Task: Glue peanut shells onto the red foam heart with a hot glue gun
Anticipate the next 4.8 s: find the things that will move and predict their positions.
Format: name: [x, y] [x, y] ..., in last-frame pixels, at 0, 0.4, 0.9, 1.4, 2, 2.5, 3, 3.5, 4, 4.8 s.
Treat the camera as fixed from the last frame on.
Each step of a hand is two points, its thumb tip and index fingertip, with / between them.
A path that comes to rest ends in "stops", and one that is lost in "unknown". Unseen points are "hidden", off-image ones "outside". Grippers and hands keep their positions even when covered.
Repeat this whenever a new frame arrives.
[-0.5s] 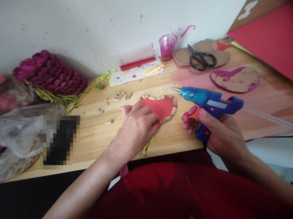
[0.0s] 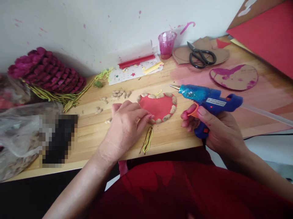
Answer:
blue hot glue gun: [208, 101] [209, 101] [209, 101] [209, 101] [209, 101] [210, 101] [208, 102] [208, 103] [210, 102] [206, 161]
peanut shell: [152, 121] [154, 120] [159, 121] [159, 121] [159, 121] hidden hidden hidden [151, 119] [125, 141]
left hand: [149, 115]/[150, 119] [154, 116]/[152, 121] [157, 119]/[158, 121] [157, 119]/[158, 122] [158, 119]/[157, 121] [158, 119]/[157, 123] [157, 119]/[156, 123] [156, 118]/[156, 122] [151, 119]/[150, 118] [124, 151]/[128, 142]
right hand: [196, 107]/[189, 115] [195, 107]/[189, 114] [195, 108]/[190, 114] [195, 107]/[189, 114] [195, 108]/[190, 115] [195, 108]/[190, 114] [195, 109]/[188, 114] [194, 110]/[188, 115] [196, 111]/[189, 113] [193, 182]/[181, 182]

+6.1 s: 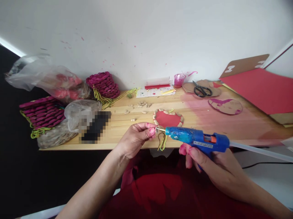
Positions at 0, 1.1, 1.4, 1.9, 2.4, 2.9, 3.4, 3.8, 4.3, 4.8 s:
blue hot glue gun: [198, 140] [198, 139] [197, 139] [198, 140] [196, 145] [196, 145] [196, 145] [196, 145] [196, 144] [205, 137]
right hand: [189, 148]/[191, 162] [188, 147]/[183, 156] [188, 147]/[184, 155] [189, 149]/[186, 158] [187, 154]/[190, 167] [187, 152]/[189, 166] [188, 154]/[191, 167] [188, 153]/[191, 167] [188, 152]/[191, 165] [195, 142]/[190, 150]

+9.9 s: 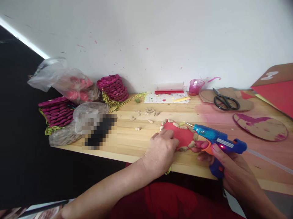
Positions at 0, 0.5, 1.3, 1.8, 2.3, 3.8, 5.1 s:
left hand: [174, 144]/[174, 150] [173, 145]/[173, 150] [173, 144]/[173, 151] [173, 144]/[173, 151] [172, 144]/[173, 151] [170, 151]/[179, 148] [174, 154]/[177, 149]

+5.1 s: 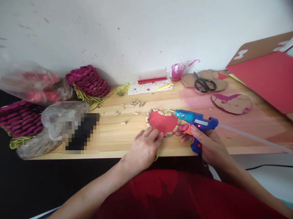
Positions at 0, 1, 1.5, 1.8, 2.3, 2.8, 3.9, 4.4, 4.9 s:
blue hot glue gun: [196, 121] [196, 120] [200, 118] [201, 110] [199, 113] [195, 115] [188, 107] [183, 107] [180, 104]
red foam heart with shell border and tassel: [163, 123] [163, 123] [163, 123] [163, 122] [161, 121] [158, 124] [157, 126] [156, 125] [155, 126]
left hand: [160, 141]/[163, 136] [152, 143]/[163, 135] [150, 140]/[159, 129] [150, 135]/[152, 116] [154, 136]/[145, 110] [126, 139]/[137, 128] [138, 136]/[140, 137] [135, 137]/[133, 142] [117, 120]/[117, 124]
right hand: [188, 126]/[183, 129] [190, 124]/[184, 129] [191, 121]/[186, 126] [193, 111]/[190, 114] [189, 113]/[187, 116] [186, 117]/[183, 122] [181, 109]/[180, 110] [177, 110]/[174, 111] [175, 106]/[171, 107]

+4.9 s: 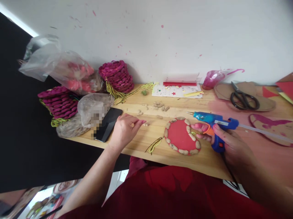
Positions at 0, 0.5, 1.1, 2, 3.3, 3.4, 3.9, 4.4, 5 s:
blue hot glue gun: [215, 121] [215, 121] [221, 121] [230, 120] [230, 127] [231, 127] [234, 128] [232, 127] [231, 127]
left hand: [142, 121]/[141, 125] [142, 121]/[141, 126] [165, 142]/[163, 133] [171, 152]/[174, 156] [160, 143]/[169, 135] [162, 145]/[170, 137] [139, 122]/[140, 124] [140, 123]/[139, 126] [145, 124]/[147, 125]
right hand: [209, 123]/[201, 121] [210, 123]/[203, 125] [216, 123]/[207, 124] [224, 121]/[216, 124] [221, 128]/[214, 130] [222, 128]/[215, 130] [224, 130]/[219, 131] [222, 129]/[217, 132] [222, 129]/[216, 131]

